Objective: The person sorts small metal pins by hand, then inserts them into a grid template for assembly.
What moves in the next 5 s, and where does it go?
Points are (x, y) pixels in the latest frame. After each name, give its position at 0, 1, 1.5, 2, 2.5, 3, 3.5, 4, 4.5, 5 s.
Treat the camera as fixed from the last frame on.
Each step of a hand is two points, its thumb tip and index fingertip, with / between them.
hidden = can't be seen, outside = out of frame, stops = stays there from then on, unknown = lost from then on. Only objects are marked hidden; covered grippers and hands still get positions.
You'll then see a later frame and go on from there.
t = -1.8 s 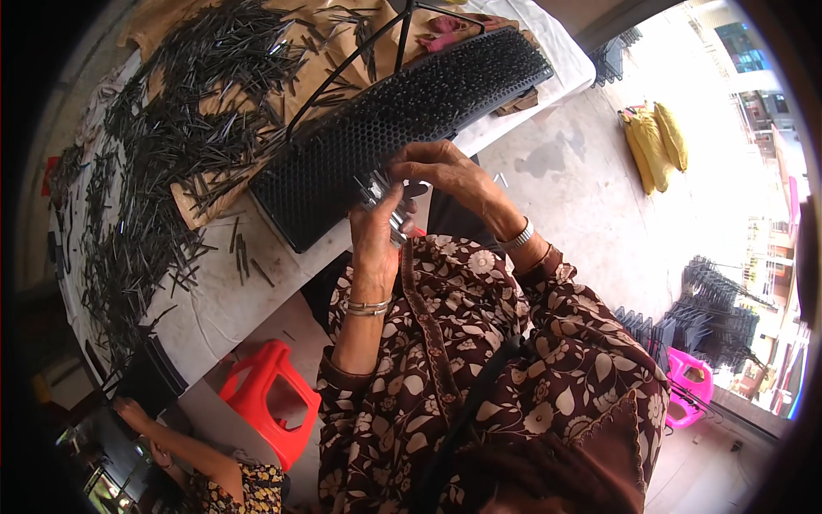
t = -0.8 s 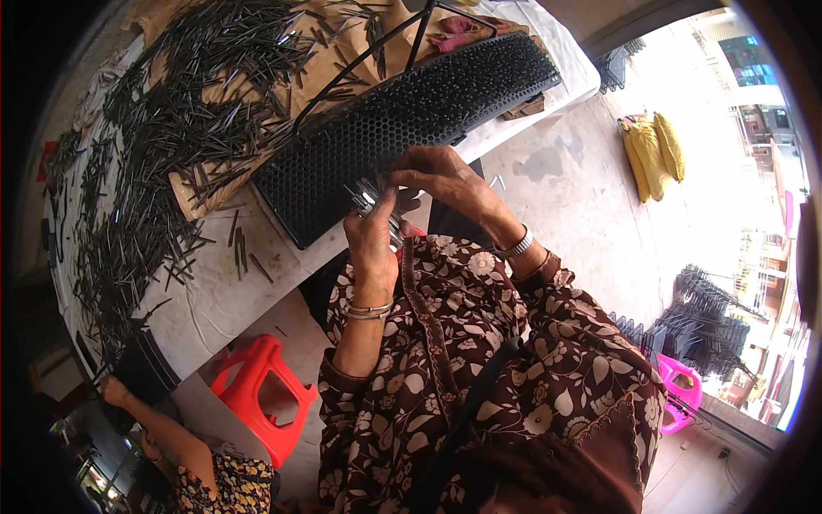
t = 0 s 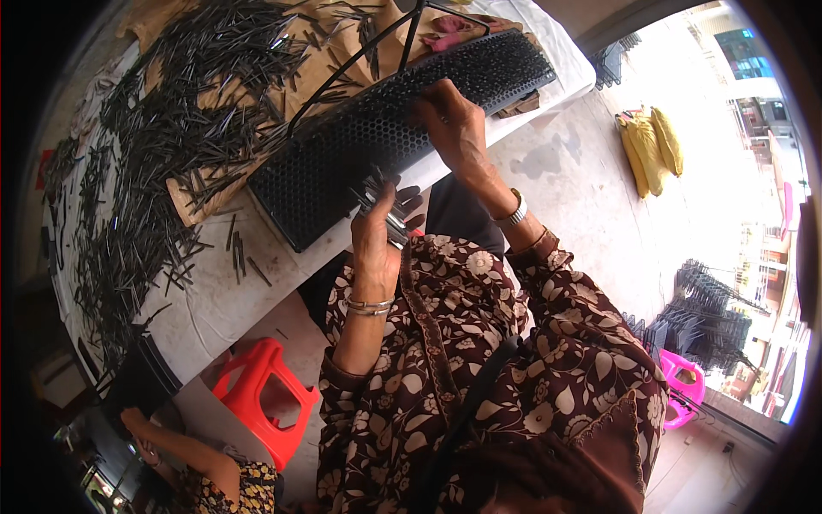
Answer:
left hand: (391, 185)/(395, 179) (393, 186)/(393, 183) (401, 188)/(400, 183) (400, 187)/(400, 182) (395, 188)/(396, 187) (399, 186)/(398, 182) (394, 187)/(395, 181) (393, 186)/(403, 186) (398, 187)/(406, 187) (410, 191)/(412, 191)
right hand: (418, 106)/(422, 102) (394, 166)/(394, 161) (405, 169)/(400, 167) (405, 172)/(401, 173) (419, 110)/(425, 103) (406, 118)/(407, 105) (424, 137)/(422, 138) (423, 107)/(424, 104) (412, 121)/(414, 109) (411, 177)/(408, 174)

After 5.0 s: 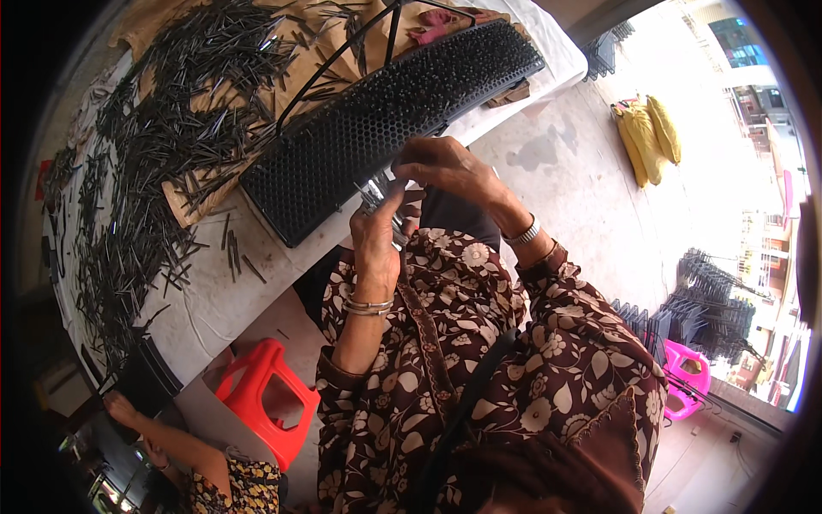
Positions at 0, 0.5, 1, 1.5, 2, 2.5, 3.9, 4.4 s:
left hand: (400, 183)/(403, 183) (401, 189)/(402, 187) (374, 181)/(384, 178) (381, 180)/(389, 184) (391, 181)/(398, 186) (396, 186)/(402, 190) (370, 181)/(378, 175) (376, 178)/(384, 176)
right hand: (400, 169)/(398, 166) (409, 165)/(409, 166) (429, 111)/(433, 106) (425, 111)/(426, 105) (411, 129)/(412, 118) (430, 129)/(433, 123) (381, 100)/(389, 96) (365, 102)/(368, 93)

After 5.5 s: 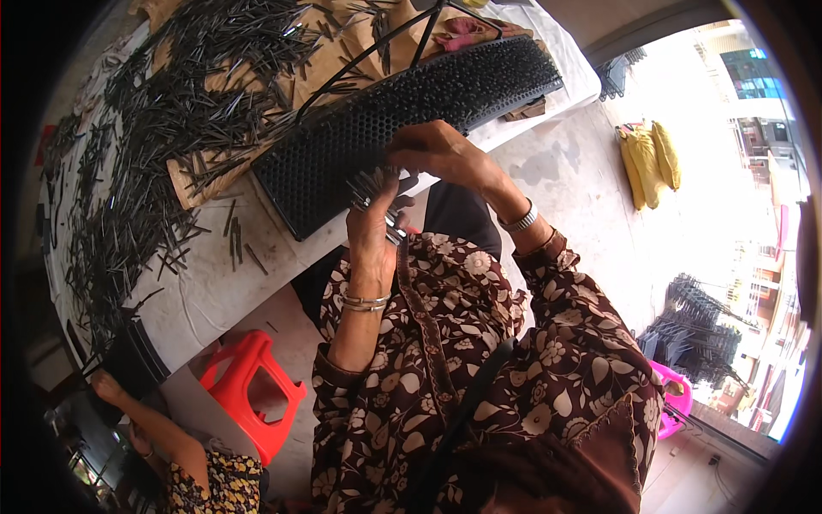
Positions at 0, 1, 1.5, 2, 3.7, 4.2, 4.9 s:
bunch of small metal pins: (379, 204) (386, 207) (385, 204) (384, 206) (389, 207) (395, 206) (397, 210)
left hand: (392, 174)/(392, 173) (387, 180)/(397, 176) (389, 178)/(393, 174) (399, 180)/(403, 178) (394, 180)/(403, 176) (404, 179)/(411, 175) (411, 179)/(422, 183)
right hand: (395, 159)/(389, 155) (403, 100)/(409, 96) (396, 117)/(398, 102) (399, 171)/(395, 165) (417, 113)/(420, 108) (410, 128)/(411, 116) (414, 170)/(410, 165)

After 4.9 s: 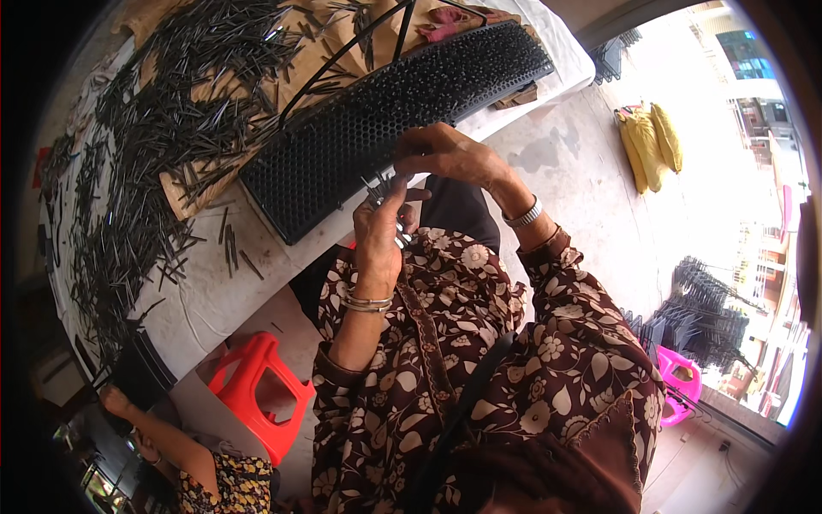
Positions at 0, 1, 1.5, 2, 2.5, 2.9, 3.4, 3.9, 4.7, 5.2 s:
left hand: (400, 174)/(413, 178) (402, 177)/(409, 177) (387, 169)/(401, 161) (386, 173)/(394, 173) (396, 175)/(403, 174) (413, 177)/(416, 177) (403, 176)/(409, 171) (393, 179)/(408, 173) (404, 179)/(410, 185) (400, 178)/(404, 189)
right hand: (402, 166)/(399, 161) (413, 112)/(419, 106) (425, 189)/(405, 175) (433, 121)/(438, 115) (414, 128)/(416, 113) (420, 166)/(416, 165) (442, 119)/(446, 113) (423, 114)/(427, 108) (418, 114)/(427, 110) (409, 120)/(408, 110)

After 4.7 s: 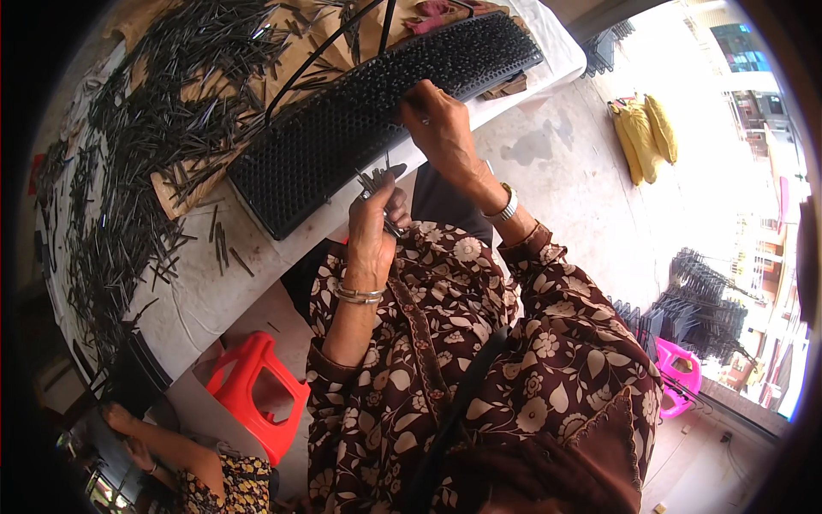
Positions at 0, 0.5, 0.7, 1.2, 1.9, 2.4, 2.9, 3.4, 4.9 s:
bunch of small metal pins: (381, 200) (378, 203) (381, 203) (385, 203) (377, 192) (372, 198) (374, 196) (369, 199) (363, 194)
left hand: (391, 173)/(397, 178) (386, 172)/(391, 183) (389, 172)/(397, 181) (396, 172)/(405, 170) (390, 166)/(400, 170) (374, 170)/(388, 168) (385, 171)/(396, 173) (372, 170)/(385, 167) (368, 170)/(383, 170)
right hand: (403, 107)/(411, 103) (394, 113)/(393, 104) (397, 117)/(397, 108) (412, 131)/(416, 126) (402, 146)/(400, 132) (422, 107)/(429, 102) (397, 145)/(399, 133) (410, 113)/(418, 103) (377, 148)/(374, 146)

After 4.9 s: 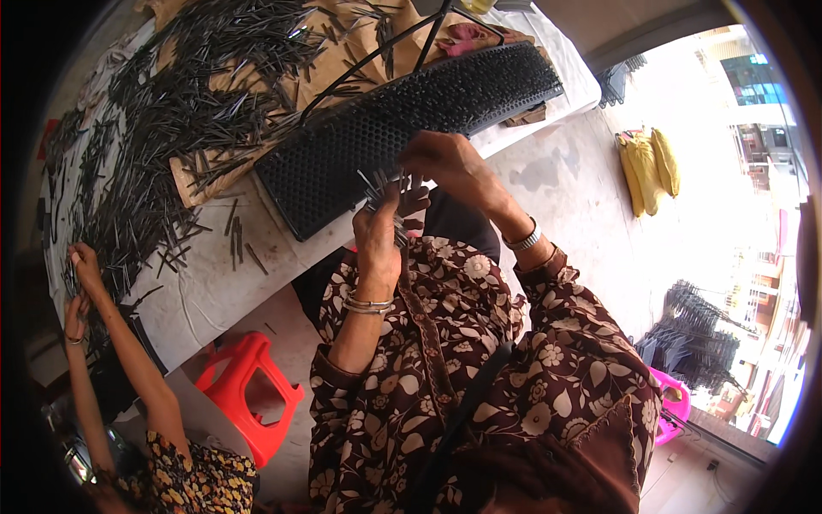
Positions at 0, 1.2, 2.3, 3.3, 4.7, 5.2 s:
right hand: (405, 163)/(402, 160) (385, 111)/(384, 100) (401, 168)/(396, 168) (411, 107)/(415, 99) (387, 118)/(392, 110) (399, 117)/(397, 109)

